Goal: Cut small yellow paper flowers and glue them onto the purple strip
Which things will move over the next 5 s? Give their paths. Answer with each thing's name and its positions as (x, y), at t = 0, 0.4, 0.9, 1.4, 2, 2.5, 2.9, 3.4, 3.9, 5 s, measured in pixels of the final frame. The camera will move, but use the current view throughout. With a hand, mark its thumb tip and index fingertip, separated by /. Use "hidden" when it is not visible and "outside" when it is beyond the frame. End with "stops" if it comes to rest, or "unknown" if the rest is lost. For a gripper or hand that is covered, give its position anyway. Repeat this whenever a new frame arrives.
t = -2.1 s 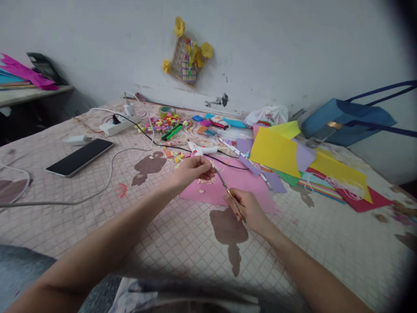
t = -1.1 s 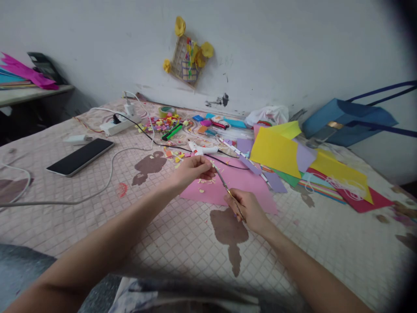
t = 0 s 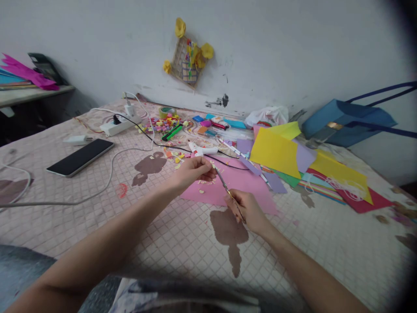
gold-handled scissors: (229, 191) (228, 191) (228, 191) (228, 191) (228, 191) (228, 192) (228, 191) (230, 189) (234, 184) (234, 185)
small yellow paper flower: (214, 166) (214, 166) (215, 166) (214, 167) (213, 166) (213, 167) (213, 167) (213, 169) (222, 185) (224, 192)
left hand: (212, 165)/(211, 170) (213, 166)/(212, 171) (213, 166)/(211, 171) (213, 166)/(211, 170) (213, 164)/(211, 169) (215, 167)/(211, 170) (213, 167)/(212, 171) (214, 167)/(212, 171) (223, 184)/(222, 186) (225, 191)/(223, 192)
right hand: (223, 195)/(233, 209) (224, 195)/(233, 209) (224, 194)/(232, 208) (224, 194)/(234, 209) (223, 195)/(233, 210) (223, 196)/(233, 210) (223, 195)/(232, 210) (226, 190)/(230, 206) (225, 192)/(224, 193) (226, 194)/(228, 198)

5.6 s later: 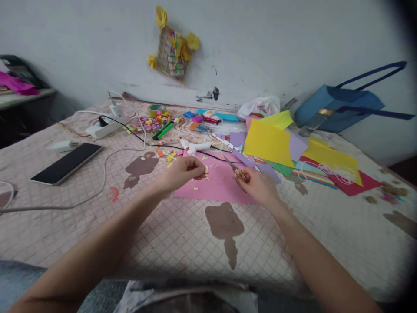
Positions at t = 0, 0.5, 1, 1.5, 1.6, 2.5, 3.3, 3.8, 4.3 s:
small yellow paper flower: (207, 170) (197, 172) (189, 164) (191, 168) (190, 168) (169, 145) stops
white hot glue gun: (192, 148) (192, 148) (192, 148) (192, 148) (192, 148) (188, 148) (202, 136) (200, 138) (200, 140)
left hand: (207, 171)/(205, 174) (196, 171)/(196, 174) (190, 163)/(190, 166) (191, 168)/(191, 172) (190, 167)/(191, 171) (171, 147)/(171, 154) (168, 142)/(168, 148) stops
right hand: (237, 176)/(241, 179) (240, 176)/(244, 175) (234, 174)/(230, 176) (214, 174)/(213, 180) (205, 172)/(203, 176) (197, 150)/(191, 145) (201, 145)/(196, 146) (199, 148)/(197, 151) (200, 150)/(197, 152)

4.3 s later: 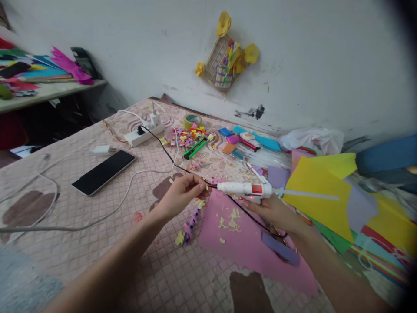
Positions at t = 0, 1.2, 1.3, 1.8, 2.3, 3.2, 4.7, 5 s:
small yellow paper flower: (207, 187) (208, 195) (210, 197) (213, 203) hidden hidden hidden (225, 200)
white hot glue gun: (245, 190) (232, 175) (232, 174) (245, 167) (245, 172) (244, 168) stops
left hand: (207, 186)/(204, 189) (209, 194)/(207, 199) (211, 196)/(208, 199) (215, 202)/(213, 204) (215, 206)/(218, 210) (220, 196)/(221, 200) (222, 196)/(219, 199) (226, 199)/(224, 203)
right hand: (242, 202)/(235, 199) (245, 183)/(243, 171) (244, 183)/(242, 172) (248, 176)/(243, 169) (244, 182)/(248, 187) (244, 178)/(243, 175) (259, 205)/(253, 206) (239, 209)/(237, 211)

